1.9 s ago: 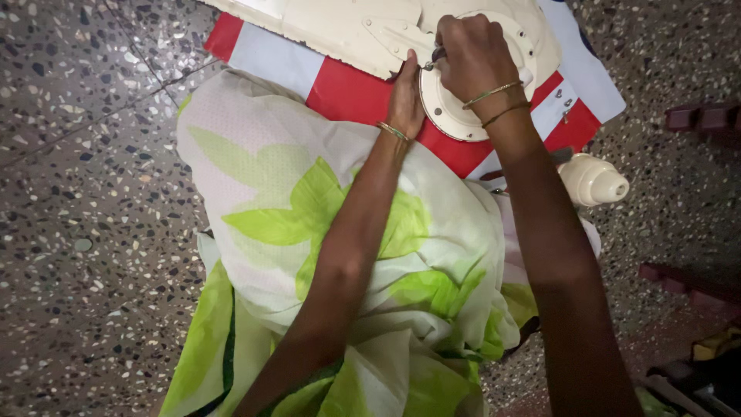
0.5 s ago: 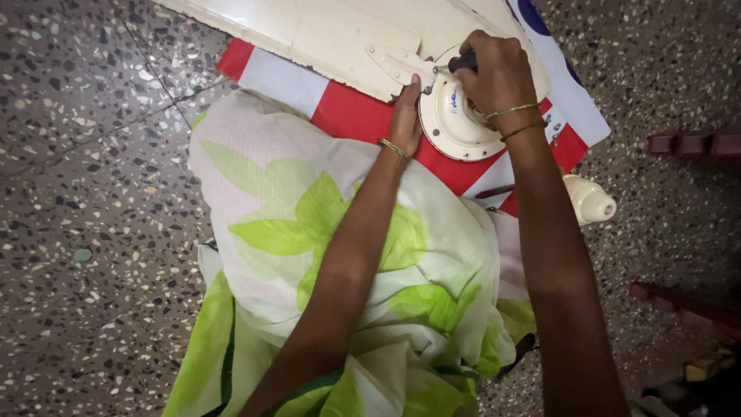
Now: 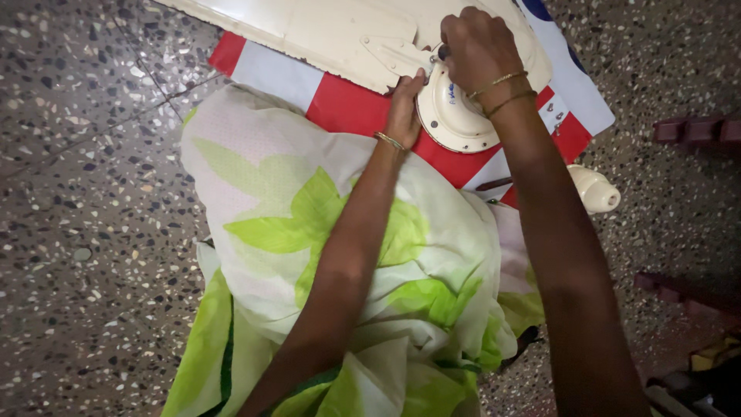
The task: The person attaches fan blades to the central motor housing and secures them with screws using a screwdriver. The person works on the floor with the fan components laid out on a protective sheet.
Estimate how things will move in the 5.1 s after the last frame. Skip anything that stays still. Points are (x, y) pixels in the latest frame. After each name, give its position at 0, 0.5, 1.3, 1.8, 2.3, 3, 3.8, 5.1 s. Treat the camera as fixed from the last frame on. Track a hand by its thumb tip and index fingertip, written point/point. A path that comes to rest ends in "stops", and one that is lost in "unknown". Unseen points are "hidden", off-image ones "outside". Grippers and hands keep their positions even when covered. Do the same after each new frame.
black-handled screwdriver: (443, 53) (444, 44) (478, 58) (463, 51) (486, 52) (653, 190) (660, 182) hidden
round cream fan motor housing: (469, 97) (471, 96) (473, 94) (470, 96) (471, 98) (491, 99) (491, 97) (489, 88)
cream fan blade: (284, 23) (292, 28) (269, 13) (275, 21) (242, 6) (263, 7) outside outside
left hand: (420, 74)/(430, 70) (418, 69)/(431, 64) (419, 72)/(425, 78) (419, 71)/(425, 78) (427, 77)/(430, 79) (438, 87)/(453, 80) (440, 112)/(447, 113) (453, 117)/(439, 123)
right hand: (453, 51)/(451, 41) (455, 46)/(459, 37) (476, 60)/(485, 25) (460, 46)/(480, 37) (471, 71)/(467, 43) (592, 185)/(593, 179) (528, 181)/(546, 162) outside

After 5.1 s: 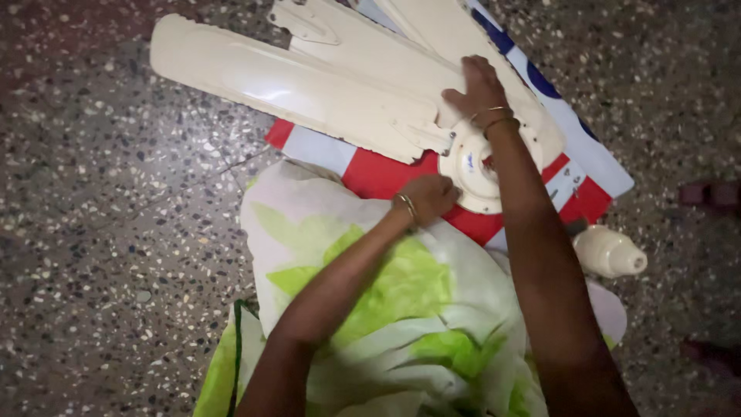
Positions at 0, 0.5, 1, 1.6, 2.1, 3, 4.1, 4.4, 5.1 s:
cream fan blade: (299, 88) (299, 88) (278, 82) (275, 145) (269, 164) stops
cream fan blade: (388, 64) (388, 64) (388, 64) (388, 64) (392, 73) (410, 46) (405, 47) (397, 39) (583, 180)
left hand: (458, 192)/(446, 197) (453, 192)/(446, 184) (430, 113)/(426, 90) (411, 122)/(400, 120) (376, 77)/(375, 97) (430, 77)/(433, 79) (377, 36)/(390, 46) (395, 31)/(400, 39) (607, 221)/(605, 229)
right hand: (445, 94)/(464, 59) (447, 110)/(468, 74) (489, 160)/(507, 136) (491, 173)/(514, 150) (490, 175)/(514, 153) (487, 175)/(512, 152) (486, 181)/(515, 152) (510, 225)/(544, 199) (651, 290)/(661, 261)

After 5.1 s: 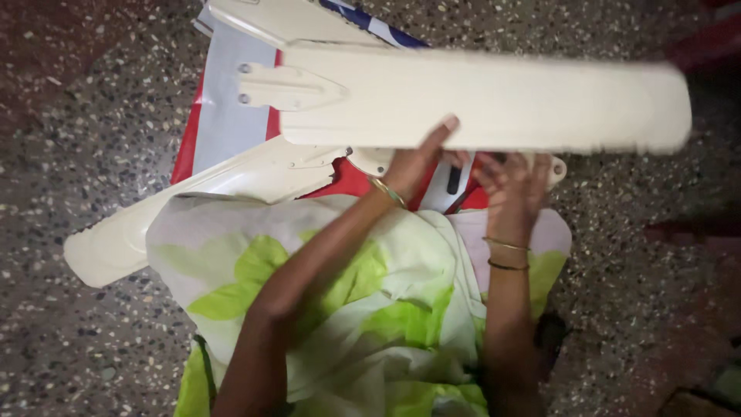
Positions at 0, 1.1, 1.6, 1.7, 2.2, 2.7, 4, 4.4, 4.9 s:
round cream fan motor housing: (384, 151) (384, 151) (384, 151) (384, 151) (395, 122) (405, 114) (531, 90) stops
cream fan blade: (203, 191) (203, 191) (203, 191) (203, 191) (203, 191) (205, 161) (249, 133) stops
cream fan blade: (469, 100) (618, 269) (612, 244) (605, 236) (583, 217) (580, 219) (591, 178) (574, 144) (394, 99)
left hand: (453, 119)/(464, 129) (431, 184)/(427, 179) (394, 196)/(381, 192) (410, 200)/(404, 199) (382, 164)/(385, 169) (381, 152)/(381, 152) (399, 179)/(410, 188) (439, 226)/(440, 227) (357, 184)/(339, 193)
right hand: (519, 167)/(530, 141) (662, 313)/(642, 285) (674, 289)/(656, 256) (689, 281)/(667, 242) (652, 238)/(629, 207) (641, 237)/(625, 208) (663, 187)/(639, 162) (624, 130)/(592, 117) (490, 122)/(483, 124)

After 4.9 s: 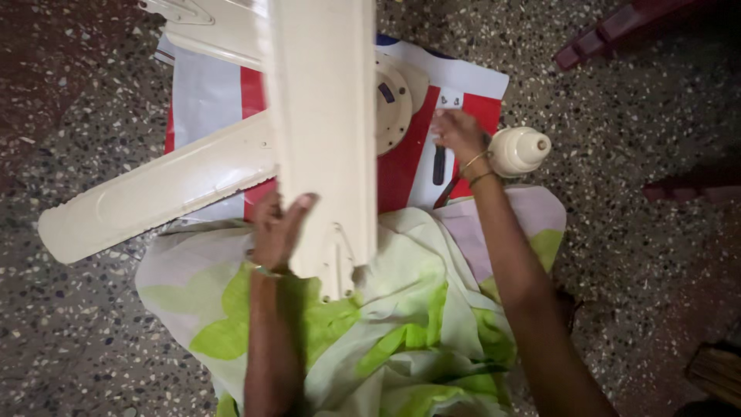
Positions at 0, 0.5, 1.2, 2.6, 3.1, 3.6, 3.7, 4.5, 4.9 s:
round cream fan motor housing: (382, 104) (349, 102) (348, 115) (362, 125) stops
cream fan blade: (174, 182) (174, 182) (92, 120) (226, 47) stops
cream fan blade: (324, 110) (183, 108) (163, 104) (147, 84) (137, 83) (125, 78) (128, 75) (128, 57) (175, 76)
cream fan blade: (237, 32) (237, 32) (237, 32) (251, 25) (254, 6) outside outside outside (621, 111)
left hand: (308, 202)/(293, 214) (190, 168)/(191, 154) (173, 160)/(175, 152) (168, 149)/(175, 146) (163, 145)/(166, 134) (158, 143)/(161, 131) (158, 143)/(162, 131) (178, 140)/(182, 136) (190, 142)/(198, 130)
right hand: (436, 110)/(433, 111) (409, 116)/(405, 118) (393, 145)/(391, 145) (390, 105)/(400, 49) (383, 88)/(399, 33) (381, 70)/(400, 5) (384, 68)/(401, 4) (518, 95)/(564, 28) (613, 239)/(670, 230)

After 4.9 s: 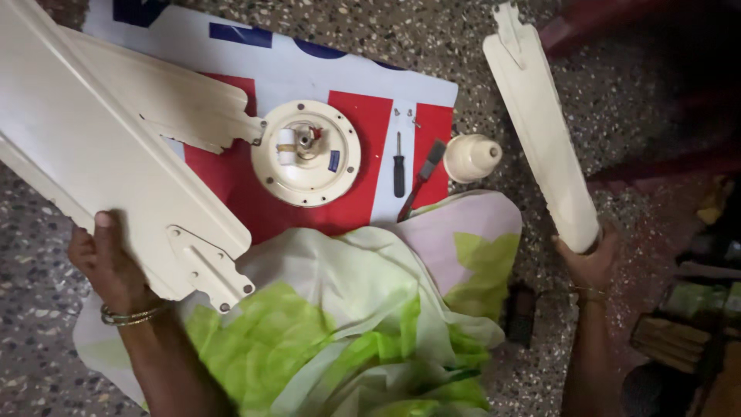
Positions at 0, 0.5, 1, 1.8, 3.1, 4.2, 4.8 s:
cream fan blade: (75, 145) (90, 151) (99, 159) (102, 148) (461, 28) (425, 46) (429, 68)
cream fan blade: (542, 127) (513, 135) (496, 121) (502, 140) stops
left hand: (104, 215)/(113, 197) (117, 218)/(125, 203) (128, 218)/(138, 210) (134, 218)/(134, 205) (358, 220)/(369, 227) (355, 208)/(366, 212) (358, 206)/(371, 214)
right hand: (555, 238)/(601, 223) (528, 228)/(566, 203) (515, 217)/(544, 190) (476, 168)/(490, 164) (437, 76)/(444, 52) (403, 83)/(412, 65) (427, 109)/(425, 104)

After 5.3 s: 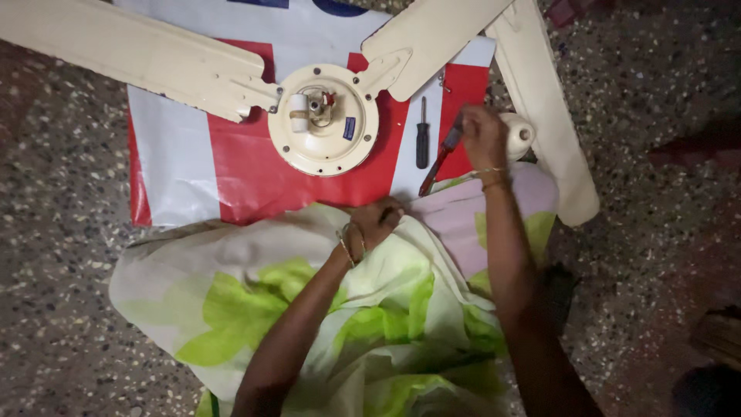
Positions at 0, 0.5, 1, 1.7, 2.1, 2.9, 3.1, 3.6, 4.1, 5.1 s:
round cream fan motor housing: (323, 119) (323, 119) (323, 119) (323, 119) (323, 119) (323, 119) (323, 119) (345, 135) stops
cream fan blade: (446, 25) (446, 25) (446, 25) (446, 25) (446, 25) (446, 25) (477, 32) (470, 41) (473, 36) (466, 45)
small metal screws: (445, 83) (445, 83) (452, 98) (453, 97) (452, 102) (445, 119) (445, 119) (449, 118) (462, 109) (449, 122)
left hand: (398, 212)/(401, 209) (389, 212)/(392, 209) (390, 210)/(391, 209) (394, 210)/(393, 209) (391, 209)/(390, 209) (399, 187)/(407, 189) (372, 169)/(386, 168) (359, 171)/(371, 170) stops
right hand: (469, 122)/(465, 109) (458, 110)/(458, 105) (456, 114)/(453, 109) (457, 101)/(465, 100) (454, 102)/(460, 103) (449, 100)/(443, 103) (448, 99)/(443, 101) (447, 95)/(447, 98) (457, 85)/(458, 89) (442, 98)/(442, 102)

